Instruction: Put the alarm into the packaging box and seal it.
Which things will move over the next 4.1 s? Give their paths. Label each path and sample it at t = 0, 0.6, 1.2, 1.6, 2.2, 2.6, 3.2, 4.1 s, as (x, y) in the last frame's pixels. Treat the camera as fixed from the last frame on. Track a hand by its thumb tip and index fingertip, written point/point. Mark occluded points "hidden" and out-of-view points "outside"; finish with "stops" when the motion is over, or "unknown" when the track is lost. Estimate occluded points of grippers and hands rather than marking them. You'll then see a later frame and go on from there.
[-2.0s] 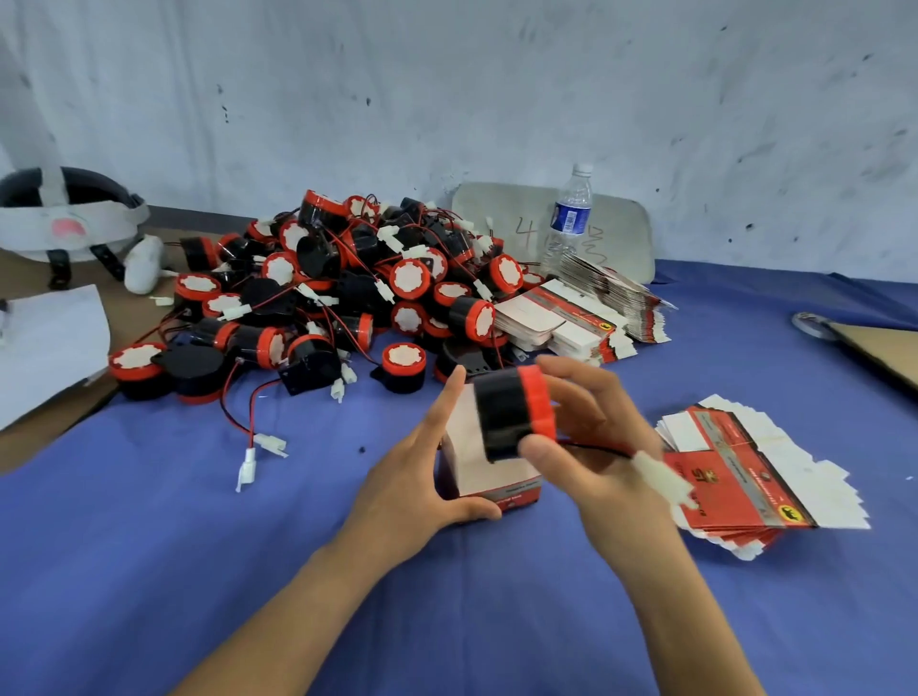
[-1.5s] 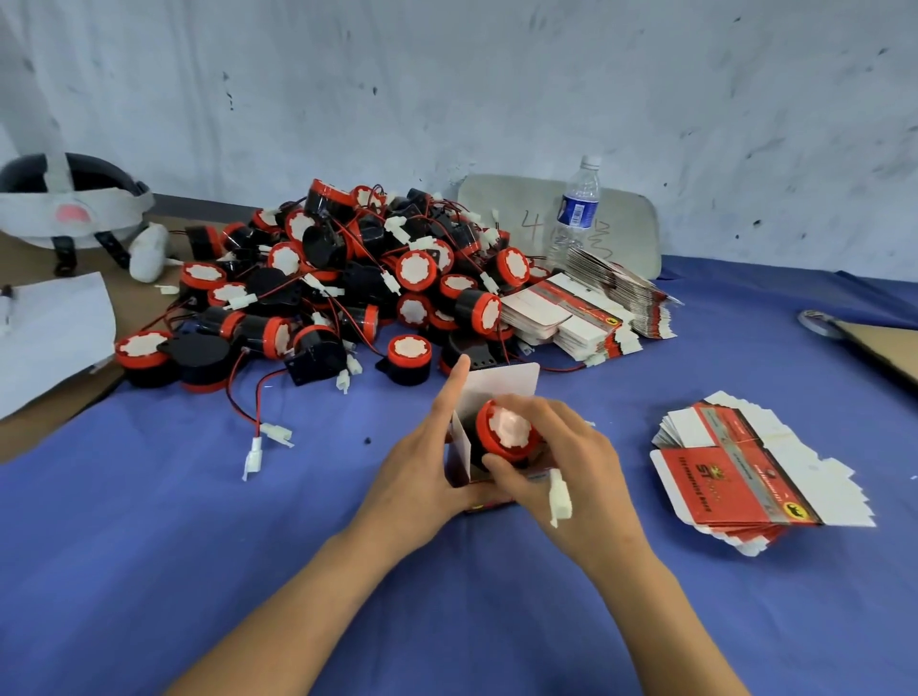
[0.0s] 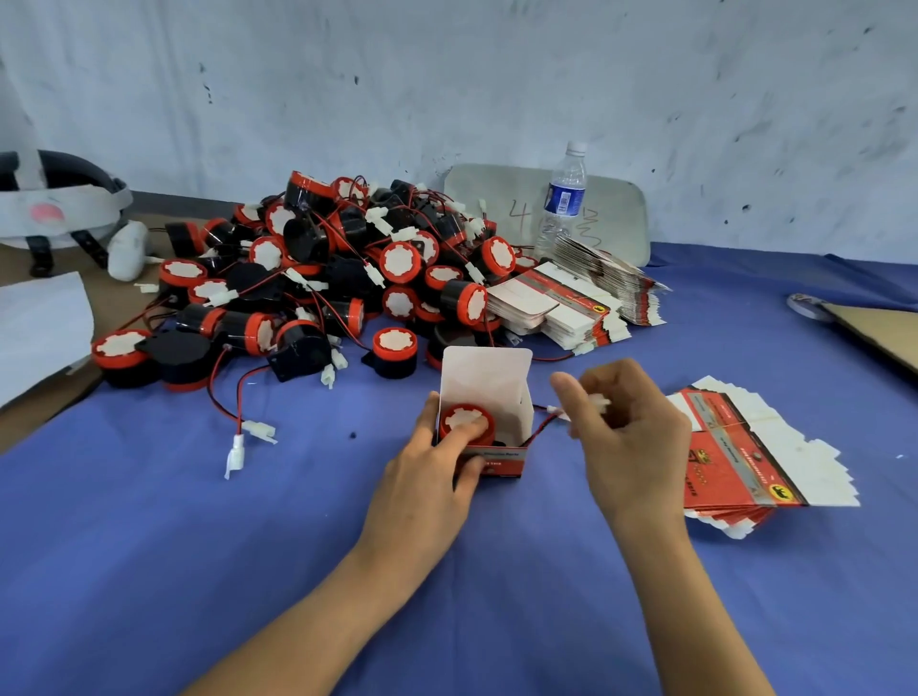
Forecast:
right hand: (553, 374)/(573, 397) (516, 472)/(514, 464) (493, 423)/(495, 436) (504, 501)/(498, 464) (526, 445)/(510, 442) (516, 425)/(505, 417) (519, 424)/(507, 417) (508, 432)/(508, 461)

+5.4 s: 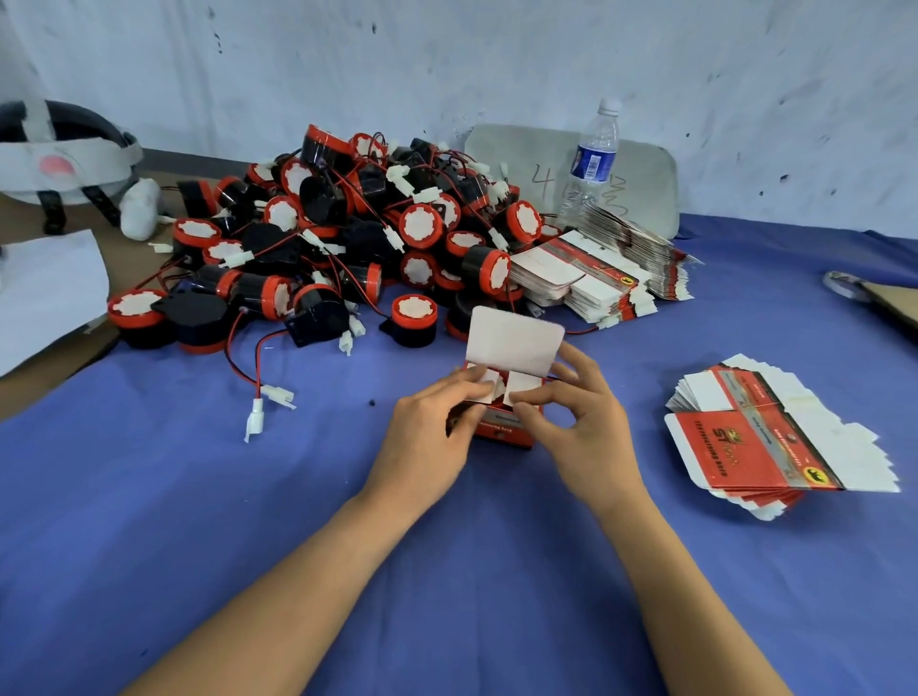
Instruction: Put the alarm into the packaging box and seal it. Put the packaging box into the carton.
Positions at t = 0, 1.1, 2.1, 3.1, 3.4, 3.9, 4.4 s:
red and white packaging box: (506, 402) (536, 431) (513, 405) (617, 468) outside outside hidden
left hand: (476, 407)/(492, 378) (543, 459)/(544, 439) (476, 420)/(480, 361) (500, 415)/(514, 364) (465, 388)/(466, 343) (443, 373)/(446, 342) (453, 379)/(463, 349)
right hand: (514, 406)/(507, 401) (544, 378)/(537, 335) (484, 420)/(471, 382) (609, 473)/(632, 439) outside (903, 501)/outside (819, 461)/(887, 455)

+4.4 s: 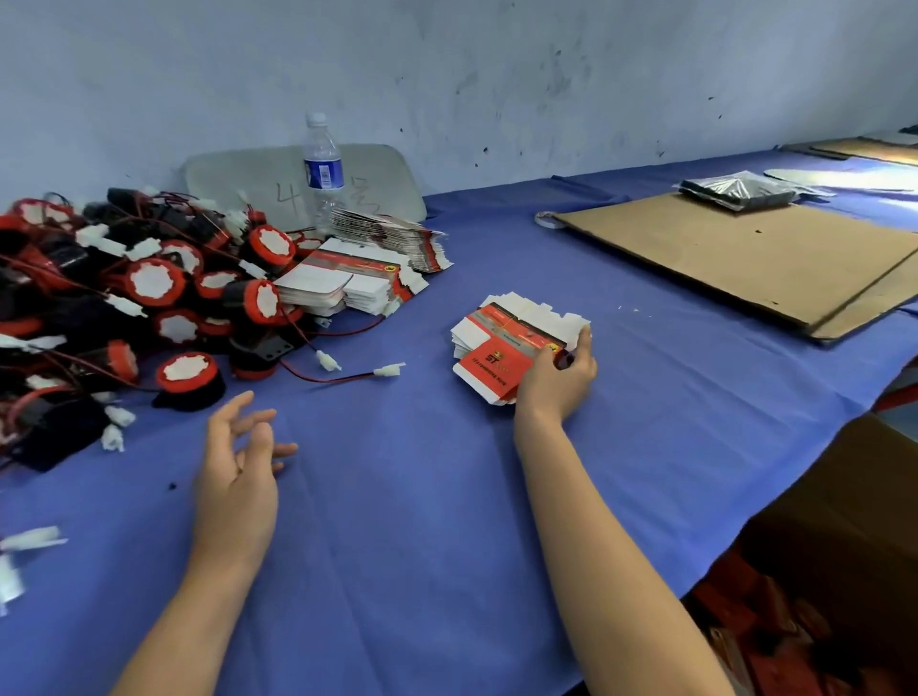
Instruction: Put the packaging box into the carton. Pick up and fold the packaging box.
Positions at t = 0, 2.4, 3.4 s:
banded stack of flat packaging boxes: (514, 344) (508, 340) (462, 379)
red and white packaging box: hidden (499, 381) (299, 400)
left hand: (254, 420)/(252, 388) (405, 389)/(469, 379) (240, 414)/(237, 364)
right hand: (555, 351)/(587, 329) (538, 346)/(578, 327) (297, 393)/(337, 295)

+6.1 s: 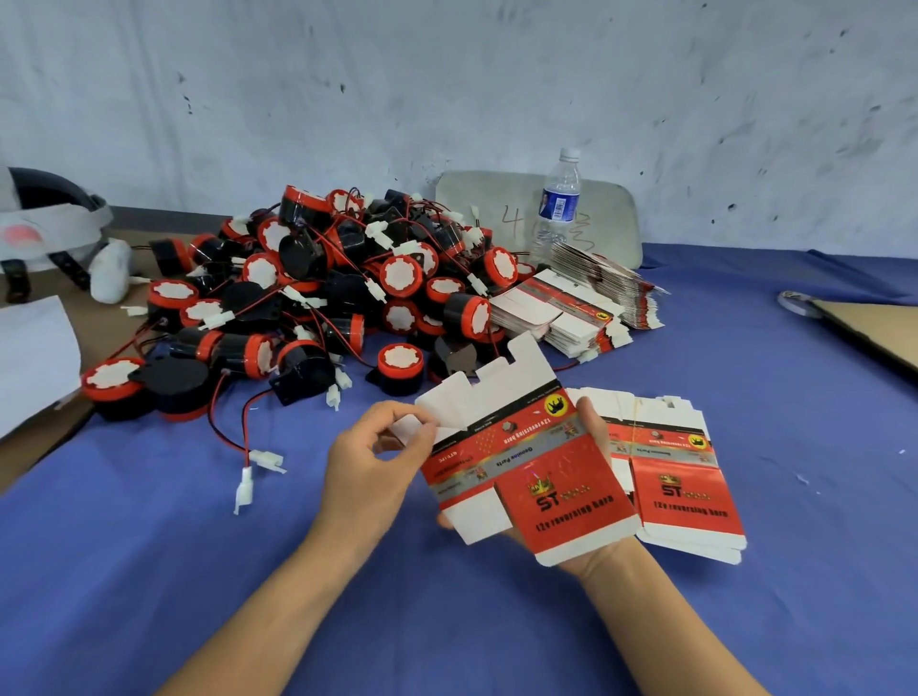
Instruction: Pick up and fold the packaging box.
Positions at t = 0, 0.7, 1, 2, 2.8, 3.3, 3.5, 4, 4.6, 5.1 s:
red and white packaging box: (516, 456) (454, 477) (470, 447) (484, 443) (507, 454) (486, 465) (484, 468) (482, 476) (469, 502) (479, 461)
left hand: (429, 422)/(434, 425) (407, 390)/(438, 375) (441, 432)/(445, 433) (472, 444)/(400, 344) (497, 470)/(487, 438) (468, 447)/(471, 383) (469, 448)/(478, 399) (461, 447)/(479, 436) (445, 423)/(451, 381) (525, 544)/(458, 368)
right hand: (581, 423)/(487, 418) (475, 448)/(467, 431) (488, 431)/(492, 414) (502, 421)/(505, 377) (542, 419)/(539, 361) (526, 416)/(485, 422) (540, 412)/(488, 433) (494, 426)/(502, 440) (474, 482)/(441, 436) (481, 468)/(480, 404)

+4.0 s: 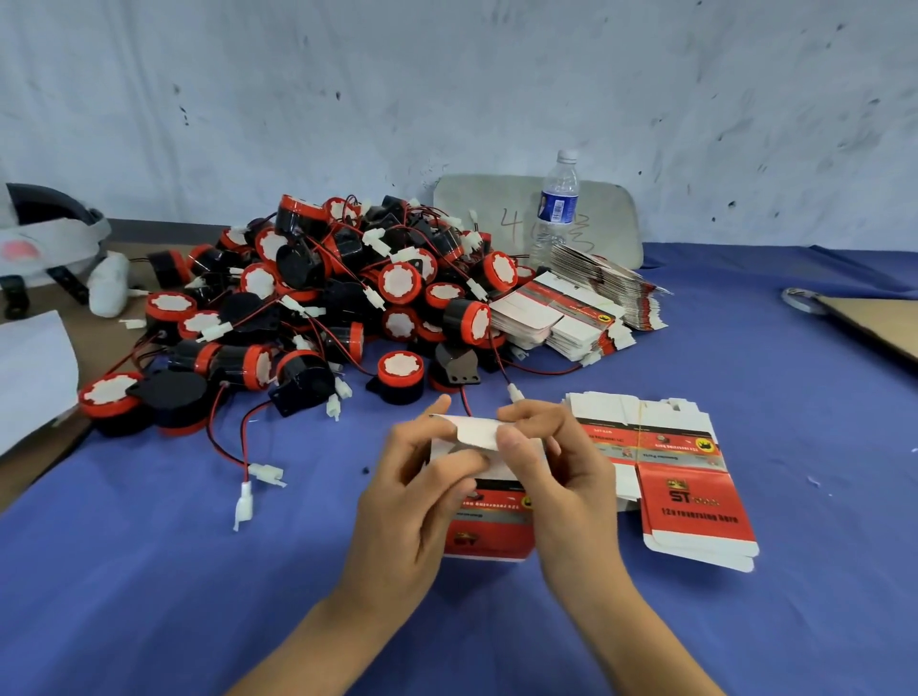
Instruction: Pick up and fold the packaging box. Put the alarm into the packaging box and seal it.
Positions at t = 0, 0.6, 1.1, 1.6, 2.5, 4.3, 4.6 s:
red and white packaging box: (485, 488) (472, 514) (482, 472) (484, 478) (490, 453) (494, 469) (500, 469)
black and red alarm with wire: (303, 382) (303, 382) (303, 382) (303, 382) (303, 382) hidden (550, 362)
left hand: (462, 460)/(481, 447) (445, 435)/(450, 391) (531, 559)/(457, 378) (528, 560)/(462, 383) (278, 426)/(247, 399) (506, 492)/(435, 392) (507, 497)/(444, 388)
right hand: (496, 436)/(504, 450) (476, 495)/(442, 447) (483, 480)/(481, 413) (492, 483)/(471, 416) (440, 529)/(403, 445) unknown

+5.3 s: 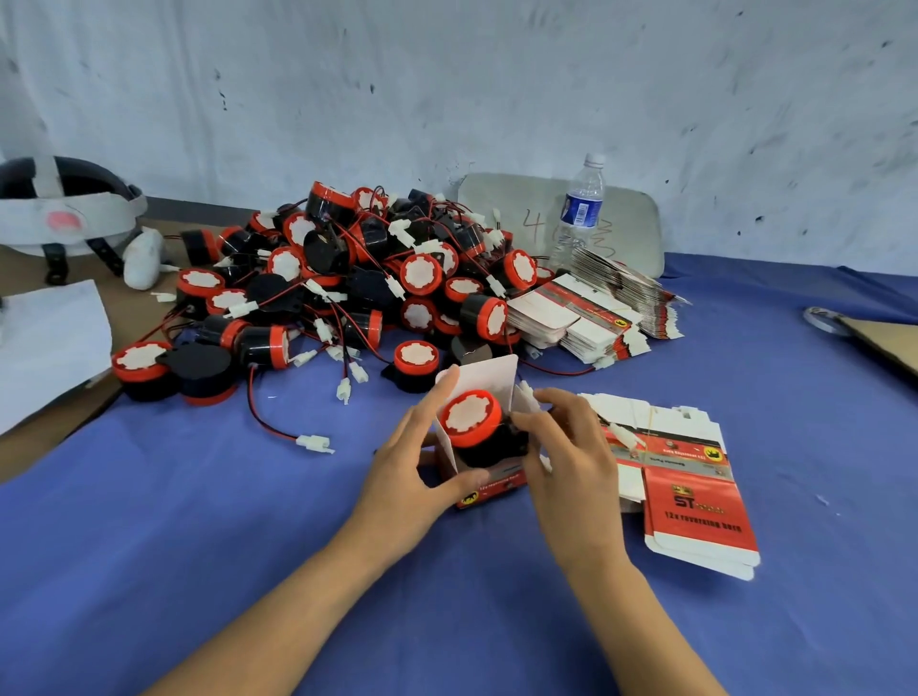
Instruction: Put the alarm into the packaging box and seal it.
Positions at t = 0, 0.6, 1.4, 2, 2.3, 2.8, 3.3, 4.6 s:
red and white packaging box: (485, 456) (479, 483) (470, 454) (469, 452) (467, 448) (459, 441) (473, 445) (474, 441)
black and red alarm with wire: (476, 426) (455, 443) (449, 449) (448, 463) (456, 461) (444, 447) (453, 448) (463, 452)
left hand: (496, 470)/(460, 370) (494, 466)/(461, 412) (488, 470)/(462, 412) (464, 452)/(464, 440) (481, 488)/(498, 437) (477, 471)/(483, 443) (485, 478)/(487, 465) (483, 476)/(483, 454)
right hand: (537, 449)/(515, 421) (526, 428)/(523, 408) (521, 439)/(496, 424) (479, 468)/(461, 434) (497, 474)/(483, 431) (500, 451)/(500, 444) (509, 429)/(522, 415) (499, 478)/(482, 455)

